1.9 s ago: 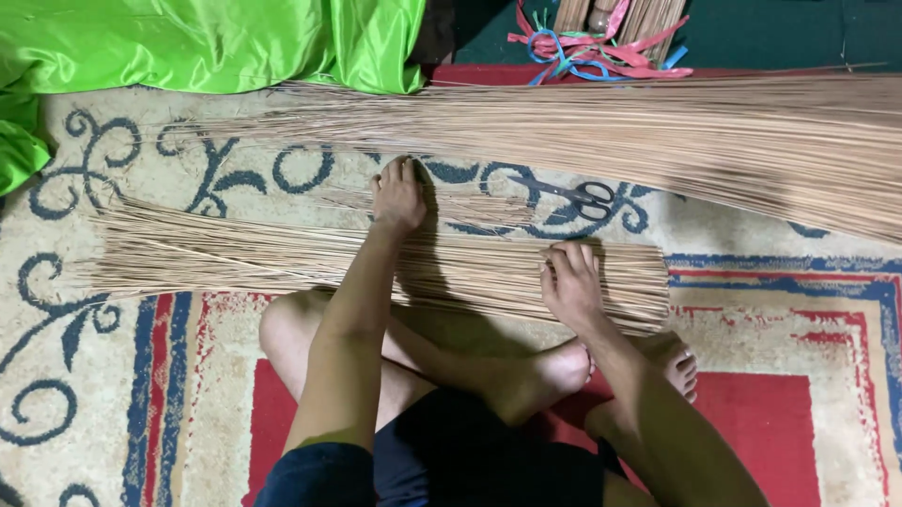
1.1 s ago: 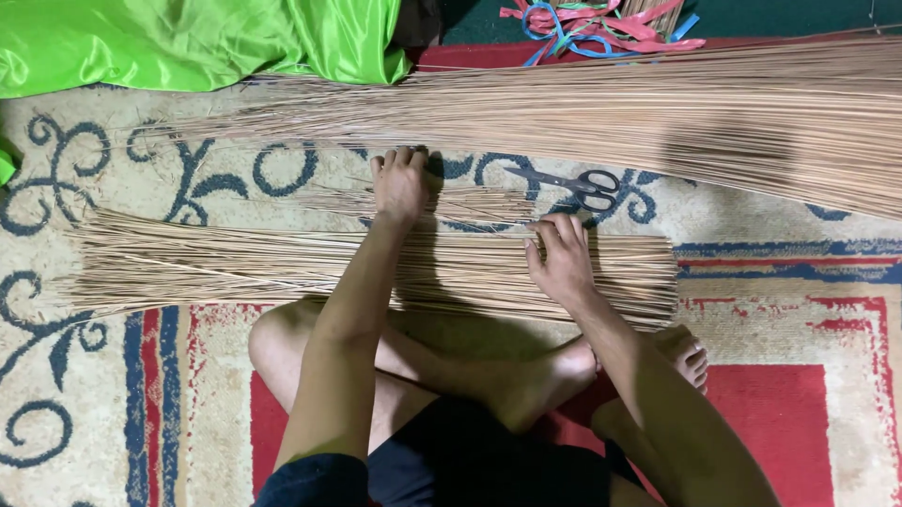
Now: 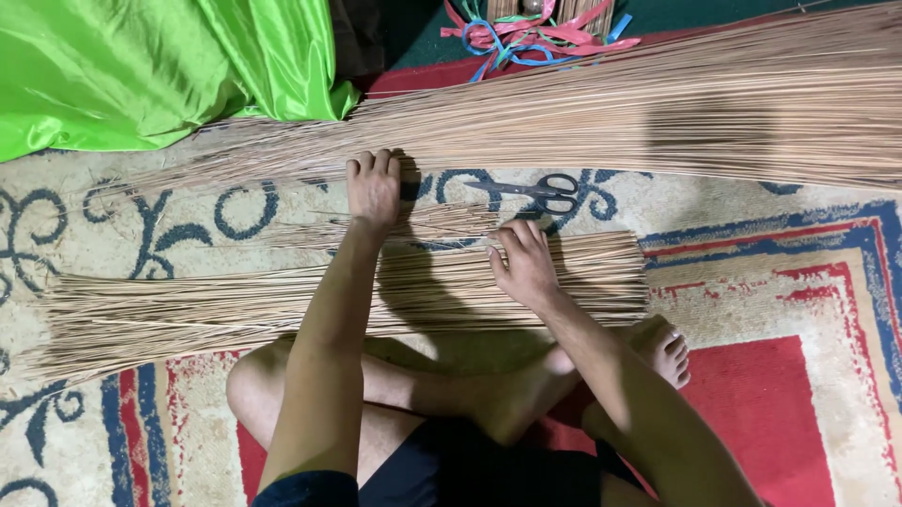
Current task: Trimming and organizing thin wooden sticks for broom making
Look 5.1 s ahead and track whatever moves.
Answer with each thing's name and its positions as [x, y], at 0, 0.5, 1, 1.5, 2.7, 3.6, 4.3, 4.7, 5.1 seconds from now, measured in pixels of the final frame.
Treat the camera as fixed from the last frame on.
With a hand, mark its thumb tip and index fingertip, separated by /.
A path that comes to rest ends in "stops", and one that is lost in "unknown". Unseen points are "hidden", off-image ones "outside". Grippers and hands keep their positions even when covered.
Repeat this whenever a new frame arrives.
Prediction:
few long thin sticks: hidden [442, 215] [446, 255] [456, 258] [425, 254] [355, 267] [337, 271] [342, 271] [346, 276]
left hand: [390, 179]/[392, 169] [412, 256]/[411, 228] [399, 288]/[412, 270] [441, 275]/[444, 267] [412, 268]/[415, 261] [409, 273]/[408, 264] [412, 272]/[411, 268] [463, 280]/[463, 276] [497, 281]/[499, 283]
right hand: [492, 248]/[489, 238] [477, 255]/[472, 236] [478, 263]/[477, 257] [473, 262]/[474, 257] [524, 258]/[525, 253] [533, 260]/[533, 256] [534, 261]/[533, 253] [509, 271]/[508, 262] [569, 267]/[565, 258]

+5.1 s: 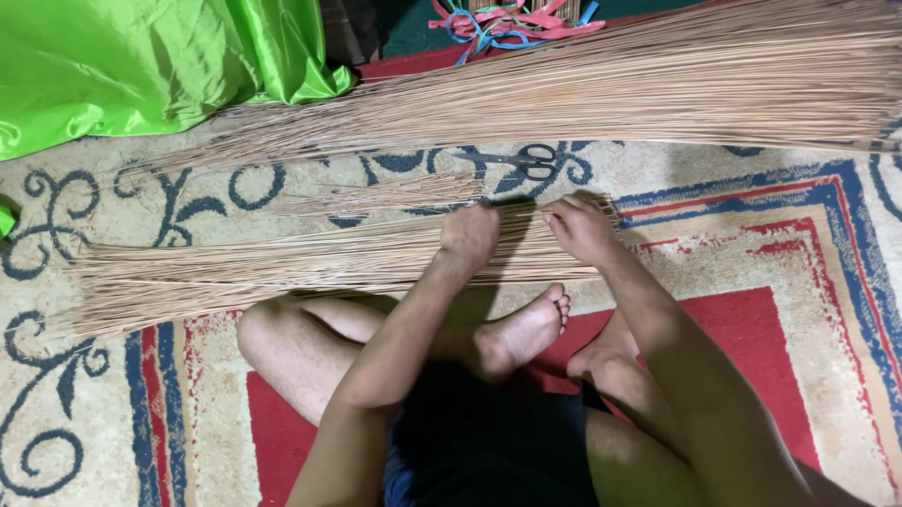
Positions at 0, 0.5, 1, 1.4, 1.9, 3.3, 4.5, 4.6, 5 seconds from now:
few long thin sticks: [345, 232] [352, 235] [351, 235] [345, 233] [342, 227] [333, 223] [328, 228] [336, 228] [361, 221]
left hand: [482, 237]/[484, 240] [481, 243]/[493, 241] [487, 240]/[494, 241] [498, 225]/[497, 226] [496, 214]/[497, 210] [479, 208]/[481, 222] [480, 229]/[481, 228] [476, 225]/[475, 225] [440, 231]/[457, 228]
right hand: [545, 219]/[542, 212] [576, 231]/[574, 223] [578, 228]/[579, 222] [600, 216]/[592, 203] [607, 183]/[612, 175] [637, 173]/[653, 154] [511, 226]/[509, 226] [517, 223]/[513, 222] [530, 226]/[527, 217]

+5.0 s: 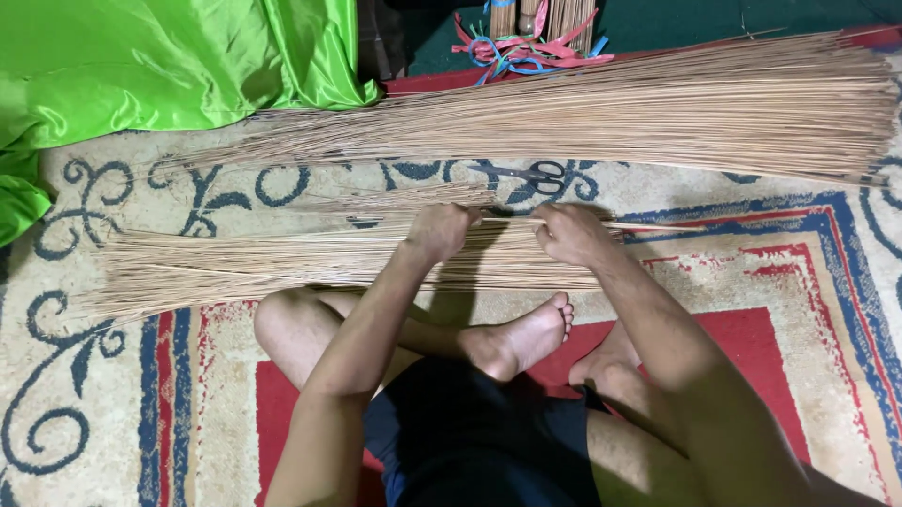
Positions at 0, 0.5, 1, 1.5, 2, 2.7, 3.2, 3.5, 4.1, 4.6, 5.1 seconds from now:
few long thin sticks: [381, 220] [439, 219] [468, 234] [493, 231] [543, 235] [592, 238] [605, 260] [625, 257] stops
left hand: [454, 233]/[470, 232] [453, 231]/[458, 230] [481, 244]/[489, 244] [448, 247]/[452, 243] [460, 248]/[468, 244] [433, 244]/[443, 241] [437, 250]/[443, 252] [436, 252]/[436, 251] [425, 223]/[418, 208] [420, 212]/[422, 198] [423, 219]/[428, 207]
right hand: [539, 233]/[536, 225] [565, 228]/[564, 226] [523, 243]/[518, 241] [547, 243]/[542, 238] [530, 247]/[526, 247] [604, 244]/[600, 247] [493, 259]/[490, 261] [465, 247]/[464, 253] [486, 233]/[481, 243] [487, 234]/[480, 243] [541, 183]/[544, 177]

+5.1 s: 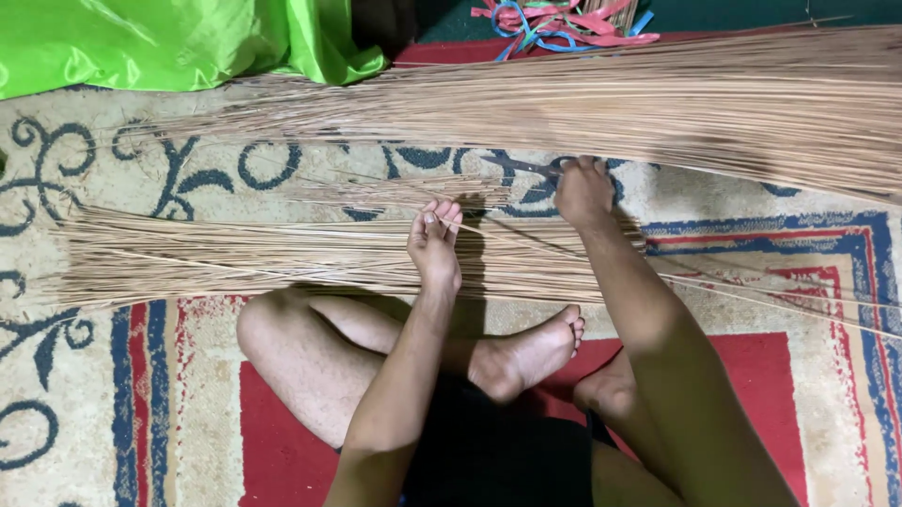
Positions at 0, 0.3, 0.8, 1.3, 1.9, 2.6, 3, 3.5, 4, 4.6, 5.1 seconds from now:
black scissors: [547, 170] [543, 173] [545, 171] [469, 184] [463, 183] [465, 190] [460, 198] [514, 158] [529, 163] stops
few long thin sticks: [655, 276] [653, 273] [634, 267] [622, 271] [617, 271] [610, 275] [604, 279] [616, 260] [659, 276] [639, 256] [627, 255]
left hand: [428, 216]/[434, 202] [426, 215]/[434, 203] [436, 210]/[445, 196] [438, 207]/[446, 197] [441, 204]/[450, 191] [443, 214]/[450, 201] [442, 219]/[449, 210] [427, 212]/[433, 200] [418, 219]/[424, 208] [368, 202]/[341, 209] [463, 253]/[467, 241]
right hand: [561, 182]/[564, 174] [564, 193]/[569, 178] [576, 187]/[576, 168] [471, 215]/[500, 184] [472, 198]/[489, 177] [477, 201]/[489, 181] [470, 206]/[478, 187] [526, 174]/[535, 157] [533, 177]/[538, 174] [521, 235]/[514, 233] [516, 250]/[504, 243]

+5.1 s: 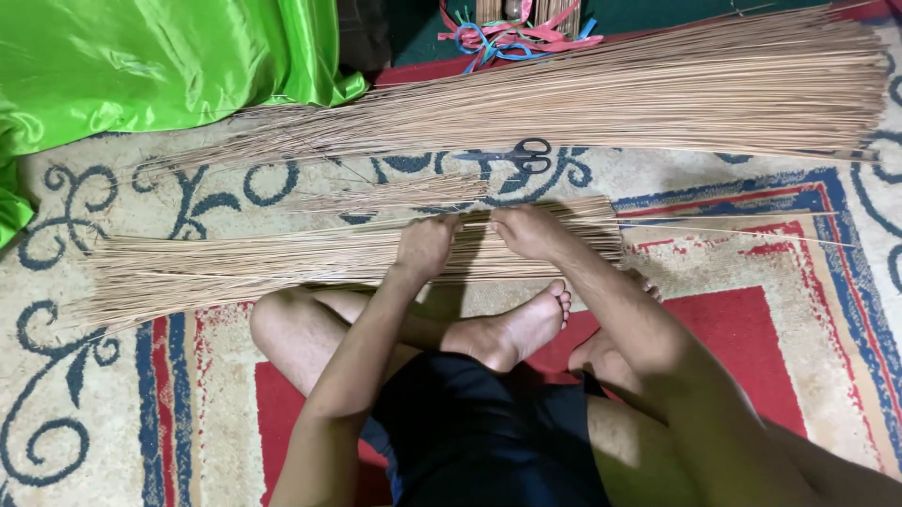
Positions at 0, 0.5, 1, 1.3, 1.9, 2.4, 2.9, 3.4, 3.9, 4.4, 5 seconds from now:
few long thin sticks: [599, 223] [546, 213] [478, 219] [455, 225] [400, 237] [386, 235] hidden hidden hidden hidden hidden
thin stick tip offcut: [345, 169] [345, 169] [345, 169] [345, 169] [345, 169] [345, 169] [345, 169] [345, 169] [345, 169] [352, 179] [372, 185]
left hand: [453, 240]/[456, 230] [439, 234]/[435, 215] [420, 236]/[424, 236] [430, 246]/[430, 238] [420, 247]/[428, 247] [426, 250]/[430, 242] [434, 248]/[432, 244] [432, 238]/[428, 230] [349, 194]/[339, 165] [376, 182]/[352, 177] [404, 188]/[372, 183]
right hand: [499, 230]/[488, 226] [524, 225]/[511, 219] [537, 229]/[525, 224] [527, 230]/[522, 229] [522, 232]/[520, 231] [529, 236]/[527, 228] [527, 235]/[527, 232] [531, 232]/[530, 224] [473, 219]/[471, 213] [484, 207]/[484, 200] [476, 191]/[476, 181]

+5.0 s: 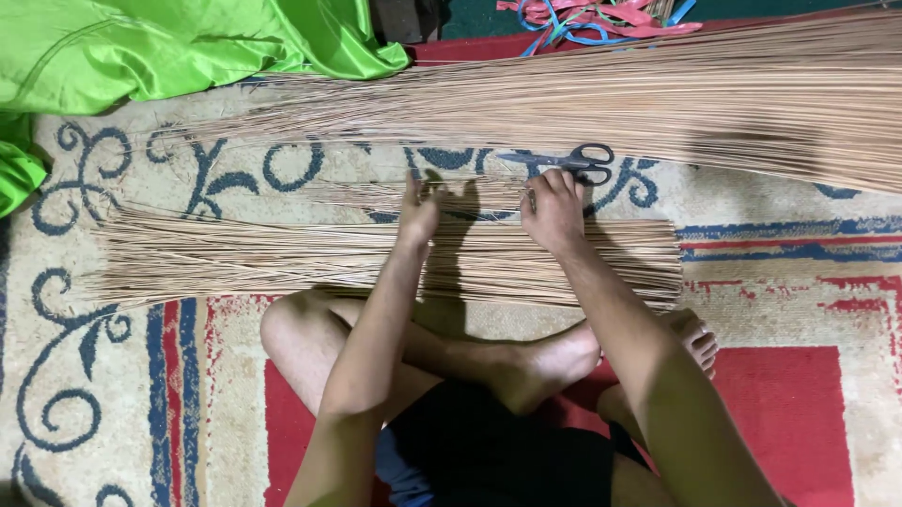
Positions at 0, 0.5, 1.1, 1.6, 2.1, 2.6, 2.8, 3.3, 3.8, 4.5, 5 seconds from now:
black scissors: [567, 162] [572, 171] [615, 178] stops
long thin stick: hidden hidden hidden hidden [498, 135] [519, 171] [519, 174] [519, 167] [538, 216] [502, 221] [484, 225]
left hand: [445, 189]/[408, 176] [461, 187]/[455, 166] [453, 173]/[459, 155] [469, 149]/[469, 144] [469, 135]/[469, 126] [473, 191]/[475, 184] [464, 192]/[462, 182] [444, 177]/[446, 174] [521, 227]/[521, 224] [532, 245]/[533, 235] [462, 233]/[458, 231]
right hand: [527, 199]/[528, 188] [573, 198]/[576, 171] [506, 196]/[501, 176] [546, 195]/[539, 177] [545, 198]/[544, 175] [547, 185]/[539, 175] [549, 178]/[542, 172] [569, 176]/[565, 177] [561, 225]/[556, 226] [555, 245]/[546, 242] [629, 242]/[625, 241]

